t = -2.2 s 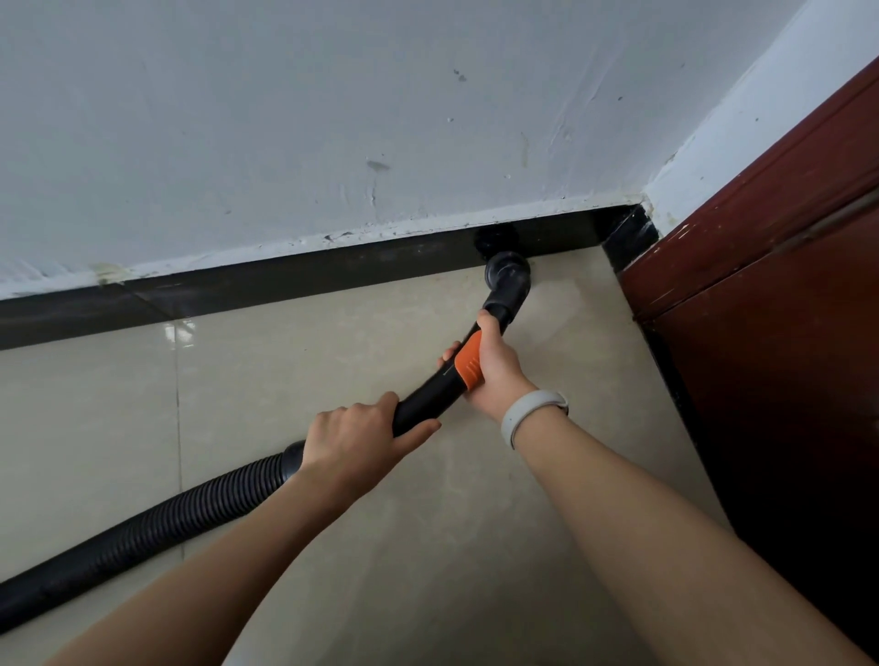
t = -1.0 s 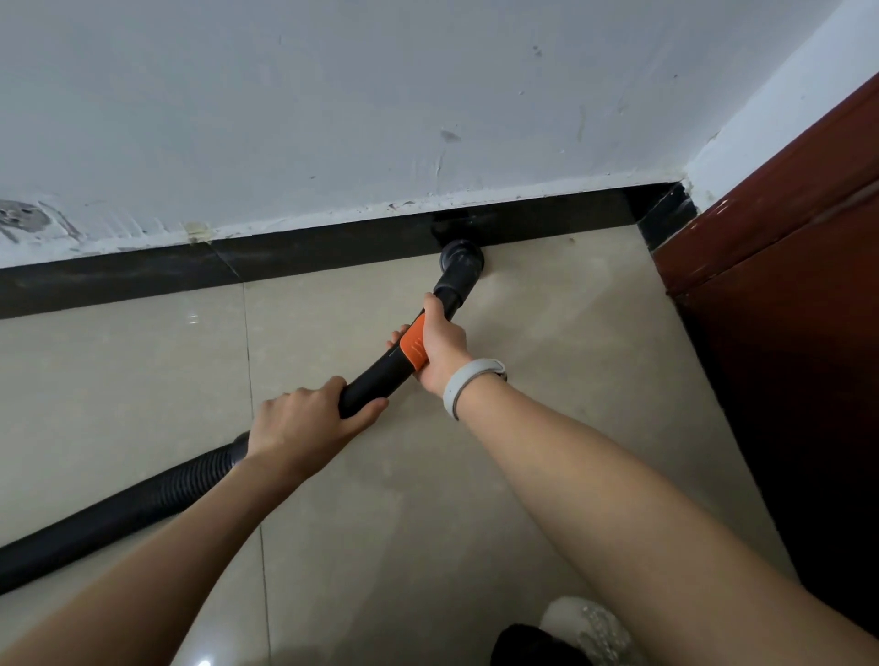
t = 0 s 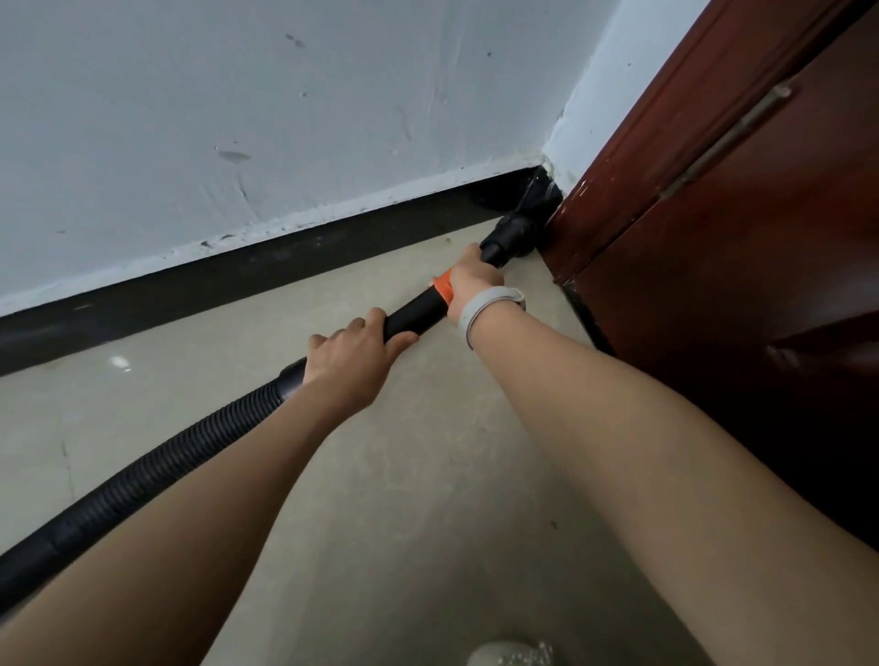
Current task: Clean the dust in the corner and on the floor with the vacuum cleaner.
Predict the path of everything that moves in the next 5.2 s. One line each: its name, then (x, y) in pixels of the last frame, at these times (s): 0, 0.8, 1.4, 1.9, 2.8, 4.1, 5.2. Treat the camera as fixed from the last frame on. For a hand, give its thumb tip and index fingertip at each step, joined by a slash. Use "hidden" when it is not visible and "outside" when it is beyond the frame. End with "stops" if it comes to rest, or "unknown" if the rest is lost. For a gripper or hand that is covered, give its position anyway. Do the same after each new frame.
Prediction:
black vacuum hose with orange collar and brush nozzle: (415, 314) (460, 441) (394, 541) (340, 558) outside outside hidden
left hand: (410, 327)/(380, 330) (456, 466)/(425, 450) (388, 576)/(352, 560) (329, 597)/(295, 578) outside outside unknown
right hand: (458, 253)/(453, 276) (524, 366)/(502, 389) (474, 448)/(462, 464) (427, 463)/(422, 490) outside (106, 653)/(168, 649) unknown

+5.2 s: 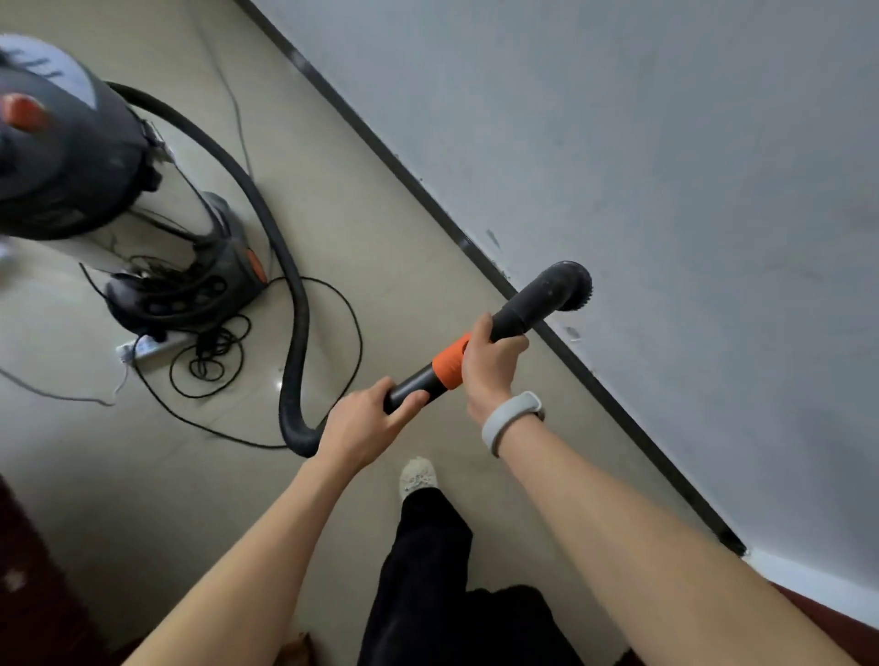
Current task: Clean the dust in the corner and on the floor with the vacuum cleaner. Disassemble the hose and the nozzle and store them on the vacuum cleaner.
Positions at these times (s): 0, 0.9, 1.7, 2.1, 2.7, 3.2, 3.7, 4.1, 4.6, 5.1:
black vacuum hose with orange collar and brush nozzle: (415, 389) (136, 144) (53, 256) (30, 272) (20, 288) (44, 280) outside outside (39, 82) outside
left hand: (418, 389)/(388, 410) outside outside outside outside outside outside outside outside outside
right hand: (489, 314)/(499, 331) outside (6, 111)/(41, 115) outside/(17, 96) outside outside outside outside outside outside

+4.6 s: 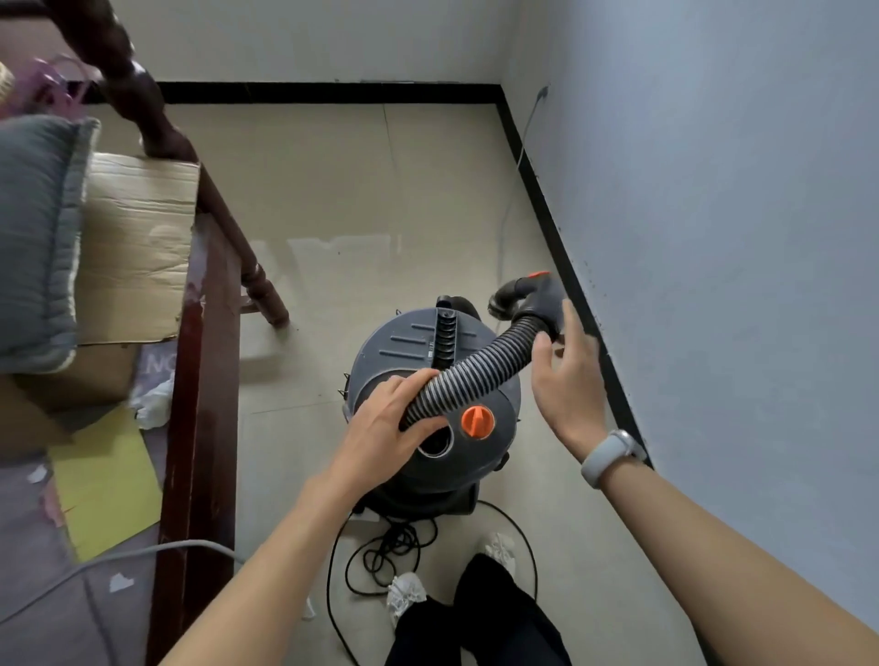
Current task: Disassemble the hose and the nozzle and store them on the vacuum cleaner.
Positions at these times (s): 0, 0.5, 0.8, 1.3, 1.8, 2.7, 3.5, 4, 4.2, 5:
black vacuum hose with orange collar and brush nozzle: (481, 371) (435, 316) (428, 294) (403, 320) (412, 331) (415, 357) (422, 513) stops
white power strip: (338, 508) (338, 508) (338, 508) (338, 508) (338, 508) (338, 508) (338, 508) (338, 508) (338, 508) (351, 522)
left hand: (439, 416)/(432, 365) (438, 317)/(429, 279) (408, 312)/(393, 282) (404, 313)/(382, 292) (421, 298)/(405, 286) (431, 302)/(419, 298) (417, 345)/(406, 322) (374, 623)/(361, 586) outside/(364, 637) (352, 530)/(346, 513)
right hand: (540, 331)/(564, 296) (493, 306)/(488, 266) (507, 270)/(504, 233) (474, 298)/(472, 270) (479, 313)/(468, 289) (452, 307)/(454, 309) (457, 342)/(451, 320) (427, 605)/(419, 568) (426, 642)/(418, 603) (383, 545)/(386, 521)

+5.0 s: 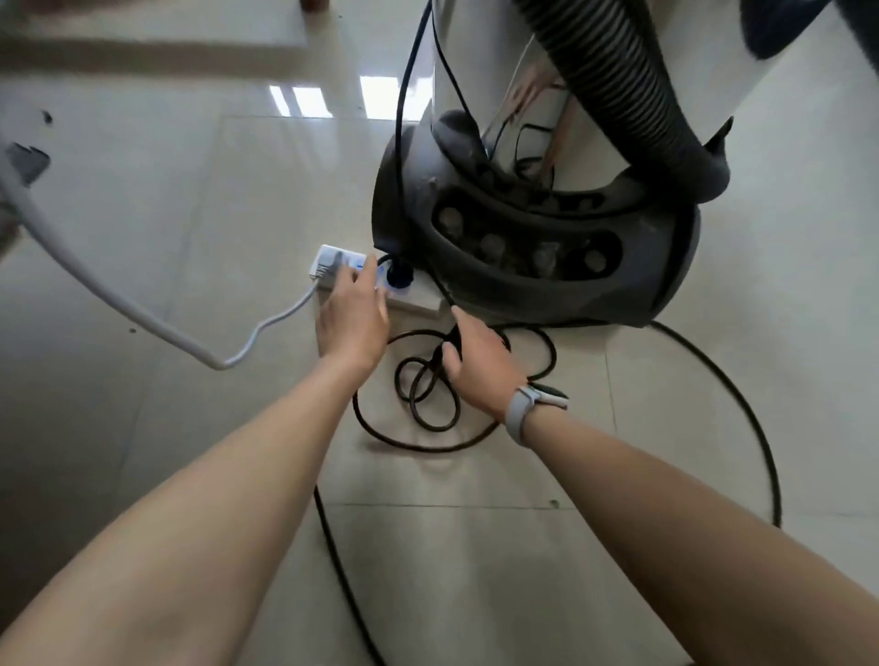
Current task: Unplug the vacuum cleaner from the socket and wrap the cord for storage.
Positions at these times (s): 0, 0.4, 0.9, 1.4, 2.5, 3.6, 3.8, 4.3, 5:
black power cord with plug: (429, 382) (429, 382) (429, 382) (398, 365) (437, 378) hidden hidden hidden hidden
white power strip: (379, 280) (394, 351) (398, 377) (383, 371) (411, 368) stops
left hand: (379, 283)/(370, 251) (370, 379)/(392, 356) (381, 357)/(387, 356) (369, 356)/(370, 319) (399, 359)/(398, 334) unknown
right hand: (443, 340)/(454, 303) (450, 358)/(465, 302) (443, 399)/(424, 373) (409, 356)/(416, 347) (454, 339)/(455, 323) unknown

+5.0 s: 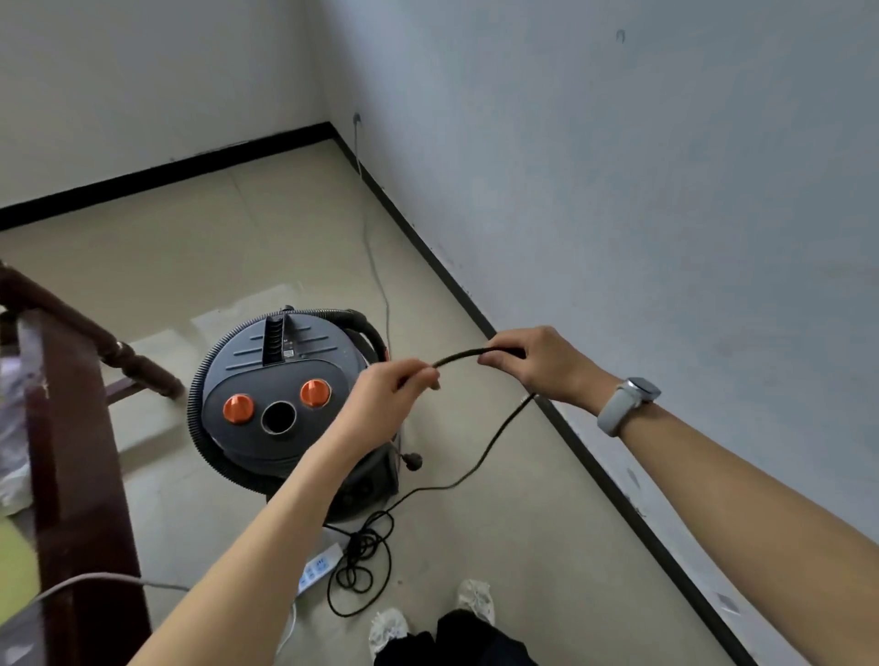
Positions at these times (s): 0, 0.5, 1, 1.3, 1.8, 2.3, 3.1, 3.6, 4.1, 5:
black power cord with plug: (463, 354) (442, 325) (376, 339) (364, 260) (340, 128) (314, 9) (205, 145) (158, 278) (171, 439) (288, 478)
left hand: (433, 367)/(439, 378) (364, 372)/(375, 382) (242, 302)/(267, 317) (218, 322)/(238, 333) (217, 248)/(241, 253) (240, 95)/(261, 101) (136, 174)/(154, 170) (106, 330)/(122, 321) (93, 430)/(104, 420) (230, 474)/(234, 474)
right hand: (478, 355)/(481, 366) (506, 335)/(498, 346) (466, 399)/(473, 414) (488, 289)/(479, 299) (478, 107)/(480, 116) (410, 4)/(401, 18) (262, 133)/(262, 135) (228, 283)/(211, 280) (223, 420)/(244, 423) (330, 459)/(334, 469)

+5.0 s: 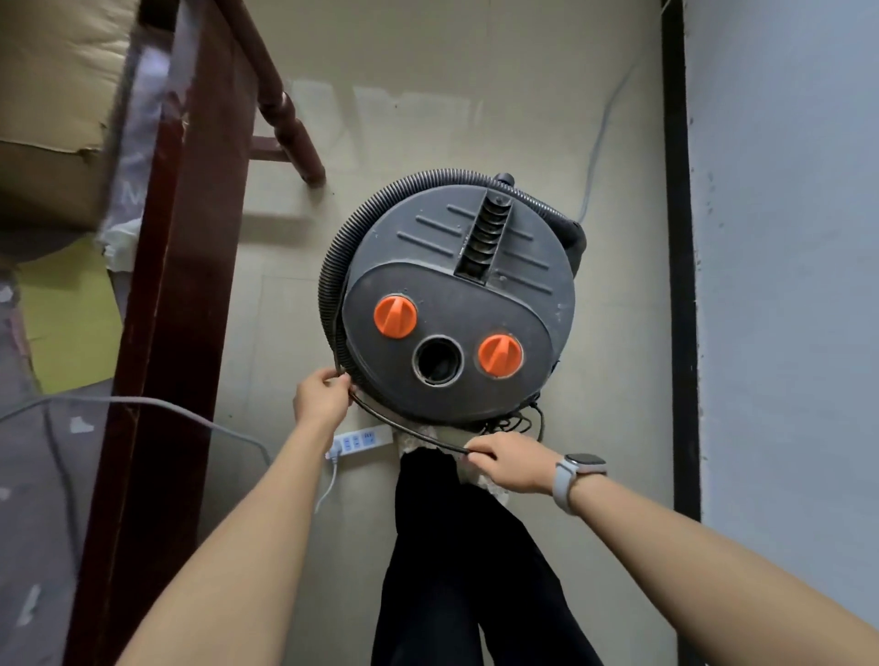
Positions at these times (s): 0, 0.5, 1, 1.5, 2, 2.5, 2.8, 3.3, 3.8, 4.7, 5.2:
black power cord with plug: (405, 430) (527, 423) (572, 349) (580, 382) (561, 373) (550, 379) (564, 367) (607, 357) (605, 343) (616, 227) (556, 227)
left hand: (344, 377)/(346, 373) (453, 370)/(431, 329) (514, 382)/(519, 360) (501, 423)/(503, 423) (533, 373)/(553, 350) (542, 354)/(548, 322) (553, 343)/(557, 311) (604, 341)/(603, 309) (615, 314)/(600, 317) (605, 205)/(610, 210) (571, 212)/(566, 215)
right hand: (469, 451)/(462, 458) (604, 418)/(593, 420) (616, 316)/(606, 312) (595, 342)/(592, 339) (576, 342)/(563, 330) (556, 343)/(548, 344) (565, 344)/(585, 358) (616, 335)/(617, 337) (589, 375)/(580, 377) (600, 280)/(589, 291) (552, 246)/(543, 249)

